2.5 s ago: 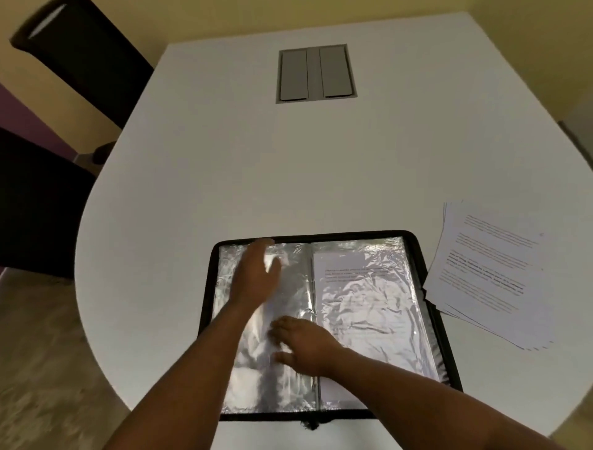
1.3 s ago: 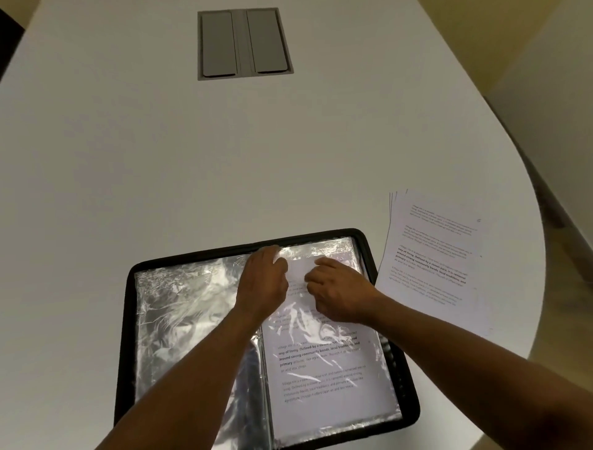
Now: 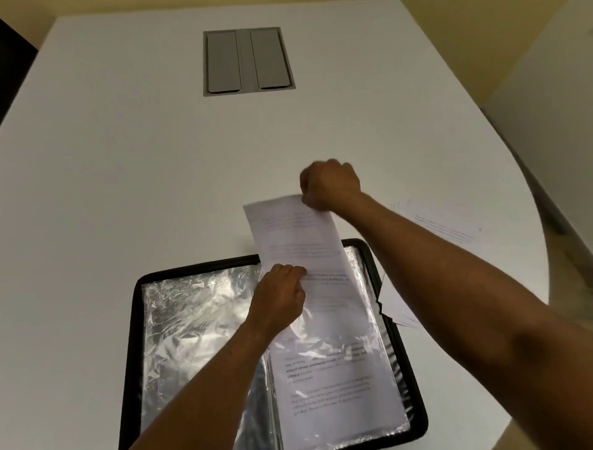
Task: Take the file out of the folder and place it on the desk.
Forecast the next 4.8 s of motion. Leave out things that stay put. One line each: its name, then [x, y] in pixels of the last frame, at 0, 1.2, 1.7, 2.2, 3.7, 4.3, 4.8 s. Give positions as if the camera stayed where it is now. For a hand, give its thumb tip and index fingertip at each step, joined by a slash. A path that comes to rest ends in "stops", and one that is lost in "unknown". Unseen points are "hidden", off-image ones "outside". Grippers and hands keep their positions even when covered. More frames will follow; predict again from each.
printed paper sheet: [308, 278] [467, 204] [451, 270] [439, 266] stops
clear plastic sleeve: [334, 348] [334, 348] [334, 348] [352, 340] [208, 363] stops
left hand: [298, 284]/[303, 271] [326, 283]/[323, 271] [344, 275]/[342, 264] [353, 260]/[350, 258] [274, 309]/[264, 282] [283, 295]/[291, 275] [283, 291]/[289, 282]
right hand: [308, 191]/[304, 190] [505, 154]/[509, 155] [474, 226]/[474, 225] [465, 201]/[466, 205] [325, 295]/[331, 264] [318, 305]/[317, 301] [326, 266]/[321, 263]

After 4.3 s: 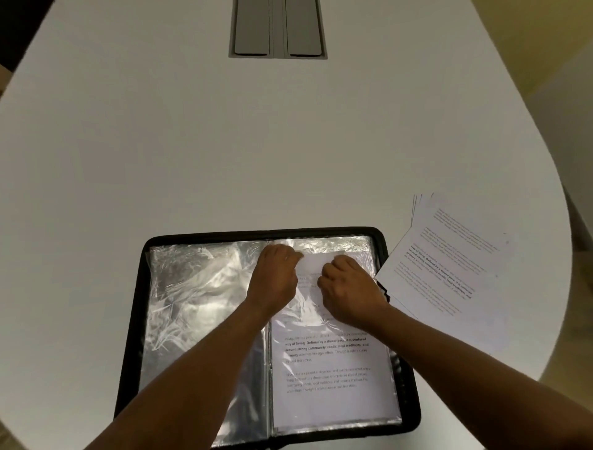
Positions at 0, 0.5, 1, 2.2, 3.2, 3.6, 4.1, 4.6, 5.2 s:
printed paper sheet: [334, 339] [334, 339] [330, 334] [434, 205] [451, 274] stops
clear plastic sleeve: [334, 334] [334, 334] [334, 334] [334, 334] [349, 336] [286, 345] [201, 349] [206, 335] [206, 335]
left hand: [291, 275]/[300, 256] [291, 271]/[298, 263] [295, 268]/[299, 262] [339, 259]/[340, 249] [371, 249]/[354, 256] [261, 240]/[255, 222] [150, 245]/[144, 224] [288, 275]/[281, 246] [299, 269]/[303, 233]
right hand: [325, 290]/[325, 285] [338, 252]/[334, 248] [331, 258]/[328, 238] [507, 154]/[511, 164] [409, 258]/[408, 268] [317, 335]/[302, 348] [230, 404]/[236, 347] [323, 279]/[332, 252] [344, 274]/[332, 252]

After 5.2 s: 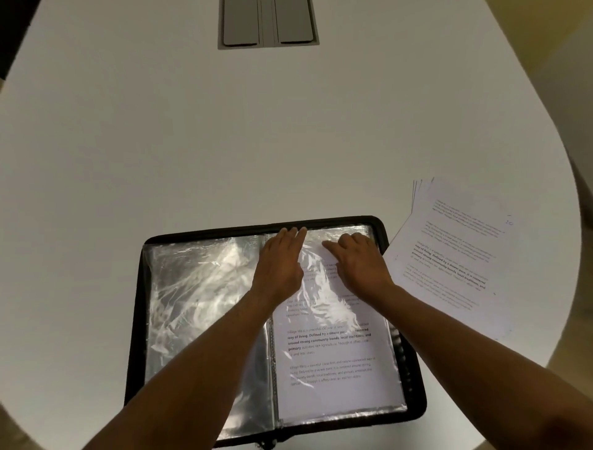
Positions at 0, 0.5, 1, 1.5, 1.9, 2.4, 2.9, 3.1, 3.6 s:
printed paper sheet: [335, 325] [335, 325] [335, 325] [335, 325] [321, 261] [405, 126] [452, 257] [453, 260] [474, 258]
left hand: [297, 262]/[300, 225] [298, 247]/[299, 249] [297, 251]/[297, 249] [296, 253]/[301, 246] [315, 251]/[320, 231] [333, 254]/[335, 240] [353, 248]/[353, 240] [357, 248]/[361, 241] [357, 241]/[355, 245]
right hand: [344, 265]/[330, 244] [338, 254]/[330, 252] [318, 257]/[336, 254] [336, 256]/[331, 239] [336, 192]/[336, 188] [489, 73]/[488, 69] [509, 206]/[506, 208] [502, 212]/[499, 214] [435, 237]/[431, 246]

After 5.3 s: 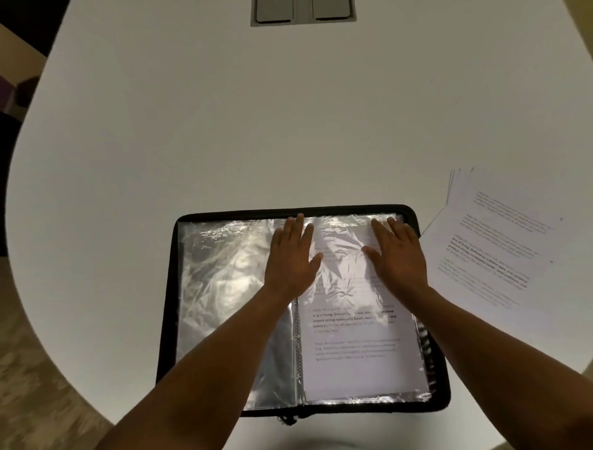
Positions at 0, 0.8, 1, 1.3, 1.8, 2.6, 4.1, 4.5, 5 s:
printed paper sheet: [359, 311] [359, 311] [359, 311] [359, 311] [359, 314] [379, 112] [506, 251] stops
clear plastic sleeve: [361, 306] [361, 306] [361, 306] [361, 306] [361, 306] [361, 306] [361, 306] [364, 317] [243, 319]
left hand: [320, 252]/[309, 220] [317, 252]/[325, 229] [318, 249]/[327, 237] [316, 254]/[319, 250] [320, 248]/[323, 245] [349, 250]/[354, 236] [393, 240]/[395, 236] [379, 229]/[388, 230] [241, 211]/[234, 207]
right hand: [367, 243]/[377, 221] [373, 254]/[367, 234] [359, 265]/[353, 259] [343, 233]/[352, 237] [362, 243]/[360, 221] [422, 55]/[423, 49] [555, 181]/[549, 193] [416, 262]/[409, 281] [289, 324]/[288, 297]

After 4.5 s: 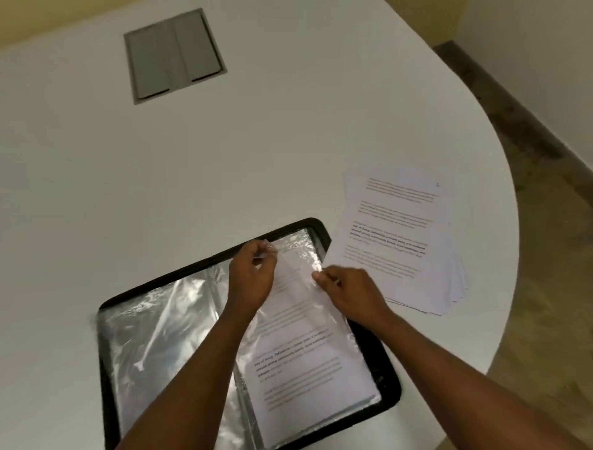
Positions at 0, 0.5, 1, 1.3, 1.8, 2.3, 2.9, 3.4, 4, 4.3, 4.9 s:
printed paper sheet: hidden [295, 344] [295, 344] [295, 344] [295, 344] [295, 344] [295, 344] [295, 344] [298, 343] [258, 275] [326, 216]
clear plastic sleeve: [296, 339] [169, 393] [168, 394] [162, 363] stops
left hand: [274, 253]/[277, 252] [133, 284]/[124, 283] [128, 290]/[119, 278] [221, 296]/[214, 277] [247, 283]/[238, 263] [245, 282]/[246, 269] [259, 292]/[260, 289] [253, 287]/[256, 282] [253, 285]/[256, 280] [255, 281]/[258, 273] unknown
right hand: [314, 272]/[321, 290] [209, 378]/[213, 349] [168, 413]/[173, 372] [215, 347]/[221, 351] [309, 275]/[308, 260] [304, 279]/[304, 262] [268, 267]/[255, 252] [281, 260]/[279, 253] [277, 250]/[276, 248] [251, 202]/[254, 196] unknown

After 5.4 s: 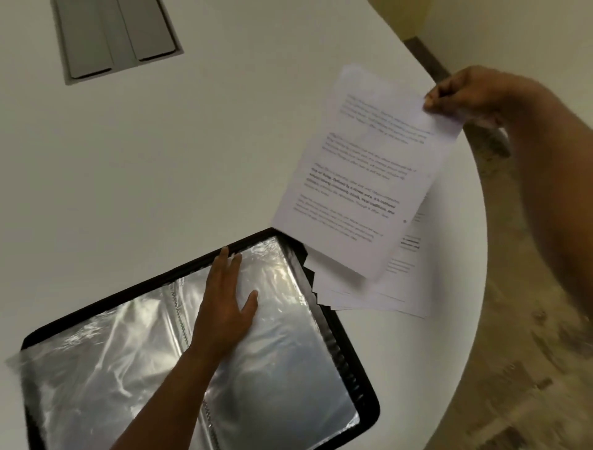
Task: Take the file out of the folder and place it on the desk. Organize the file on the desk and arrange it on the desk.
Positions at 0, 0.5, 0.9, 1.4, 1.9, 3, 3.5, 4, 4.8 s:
stack of printed papers: [389, 255] [389, 255] [389, 255] [390, 236] [434, 132] [421, 108] [314, 109] [195, 180] [180, 192]
printed paper sheet: [366, 172] [374, 225] [371, 227] [376, 232] [412, 136] [412, 111] [312, 112] [196, 181] [180, 192]
left hand: [256, 291]/[236, 253] [281, 279]/[261, 247] [342, 225]/[321, 205] [347, 225]/[341, 232] [354, 169]/[365, 152] [354, 141]/[347, 124] [269, 137]/[263, 127] [159, 195]/[163, 187] [114, 407]/[75, 422]
right hand: [427, 108]/[427, 112] [401, 155]/[403, 151] [444, 201]/[459, 216] [416, 249]/[422, 240] [450, 192]/[446, 162] [441, 138]/[445, 125] [363, 123]/[361, 117] [241, 174]/[245, 172] [251, 347]/[255, 323]

